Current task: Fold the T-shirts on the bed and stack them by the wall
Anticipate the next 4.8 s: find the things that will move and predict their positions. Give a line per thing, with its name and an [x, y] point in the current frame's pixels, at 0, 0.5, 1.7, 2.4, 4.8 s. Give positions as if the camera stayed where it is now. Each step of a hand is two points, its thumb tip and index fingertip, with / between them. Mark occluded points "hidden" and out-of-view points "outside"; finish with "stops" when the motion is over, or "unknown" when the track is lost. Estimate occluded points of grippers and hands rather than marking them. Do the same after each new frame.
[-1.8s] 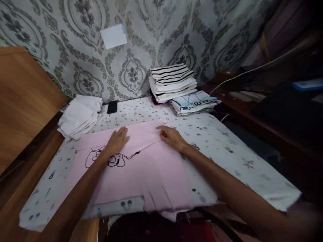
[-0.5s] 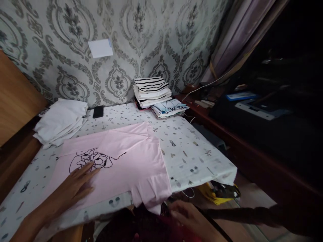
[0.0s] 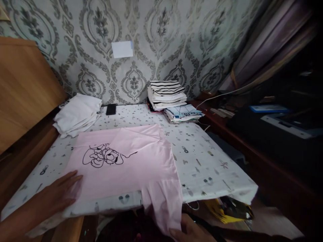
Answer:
pink T-shirt with black cartoon print: [126, 161] hidden [125, 161] [121, 160] [127, 145]

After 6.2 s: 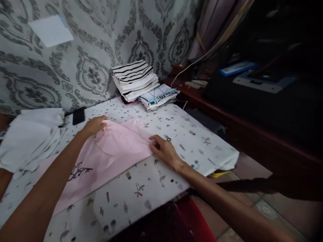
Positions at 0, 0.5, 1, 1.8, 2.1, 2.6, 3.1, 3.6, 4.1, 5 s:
pink T-shirt with black cartoon print: [103, 156] [98, 154] [99, 155] [105, 160] [107, 161] [107, 163] [100, 159] stops
left hand: [105, 123]/[107, 121] [136, 147]/[141, 146] [137, 148]/[144, 145] [128, 127]/[129, 130] [129, 127]/[130, 130] [129, 128]/[130, 130] [59, 171]/[62, 171] [28, 199]/[26, 201] [25, 212]/[27, 204] [105, 124]/[102, 124]
right hand: [151, 144]/[148, 140] [156, 149]/[156, 151] [155, 149]/[157, 153] [155, 147]/[156, 150] [154, 145]/[156, 148] [155, 140]/[155, 143] [149, 148]/[149, 144] [148, 149]/[148, 145] [147, 149]/[148, 146] [133, 145]/[132, 145]

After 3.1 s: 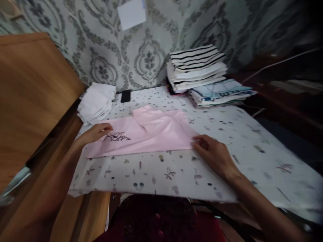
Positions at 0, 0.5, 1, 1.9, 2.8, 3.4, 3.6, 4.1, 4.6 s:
left hand: [113, 131]/[113, 132] [92, 141]/[90, 142] [90, 148]/[90, 144] [148, 107]/[145, 108] [126, 142]/[131, 141] [131, 146]/[133, 147] [132, 147]/[134, 149] [134, 152]/[137, 151] [135, 145]/[136, 147]
right hand: [192, 143]/[192, 140] [190, 144]/[190, 140] [189, 144]/[189, 142] [175, 134]/[173, 134] [175, 133]/[175, 126] [180, 128]/[178, 125] stops

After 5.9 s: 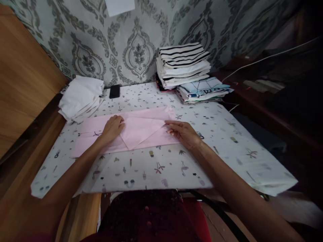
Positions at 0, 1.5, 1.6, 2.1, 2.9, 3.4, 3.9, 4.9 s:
pink T-shirt with black cartoon print: [127, 131] [124, 130] [123, 130] [127, 130] [133, 130] [132, 132] [134, 131] [145, 128]
left hand: [122, 124]/[123, 124] [142, 140]/[146, 129] [142, 140]/[146, 129] [138, 140]/[137, 124] [73, 138]/[75, 136] [83, 126]/[82, 130] [86, 126]/[83, 126] [130, 117]/[130, 115]
right hand: [167, 125]/[165, 122] [156, 137]/[155, 124] [157, 136]/[157, 124] [134, 133]/[135, 123] [109, 139]/[112, 128] [80, 161]/[84, 151] [82, 149]/[79, 149] [126, 139]/[126, 138]

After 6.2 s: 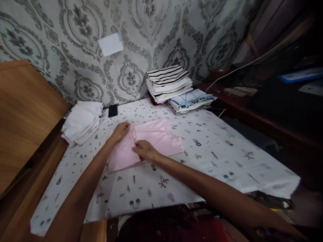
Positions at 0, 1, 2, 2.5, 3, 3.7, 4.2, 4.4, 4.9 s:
right hand: [132, 149]/[135, 151] [131, 131]/[127, 129] [126, 137]/[127, 131] [126, 137]/[127, 132] [116, 150]/[117, 142] [117, 152]/[118, 143] [124, 132]/[124, 128] [131, 128]/[129, 126] [157, 118]/[142, 117]

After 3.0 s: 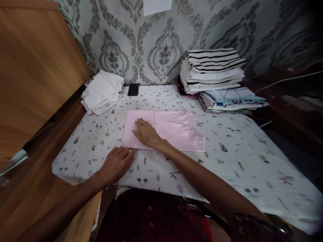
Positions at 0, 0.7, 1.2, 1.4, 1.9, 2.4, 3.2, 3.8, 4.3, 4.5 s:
pink T-shirt with black cartoon print: [160, 130] [161, 131] [162, 130] [162, 130] [173, 130] [178, 126] [182, 127] [192, 129] [189, 129] [189, 128]
left hand: [131, 157]/[136, 152] [119, 154]/[120, 152] [132, 125]/[128, 125] [134, 125]/[129, 125] [179, 116]/[177, 110] [200, 121]/[196, 112] [208, 125]/[203, 117] [191, 153]/[193, 154] [187, 150]/[187, 150] [184, 148]/[185, 151]
right hand: [133, 129]/[134, 122] [134, 131]/[135, 123] [146, 114]/[145, 110] [154, 111]/[150, 108] [185, 108]/[169, 102] [211, 108]/[191, 102] [218, 109]/[204, 106] [206, 152]/[204, 136] [206, 148]/[202, 141] [206, 150]/[201, 143]

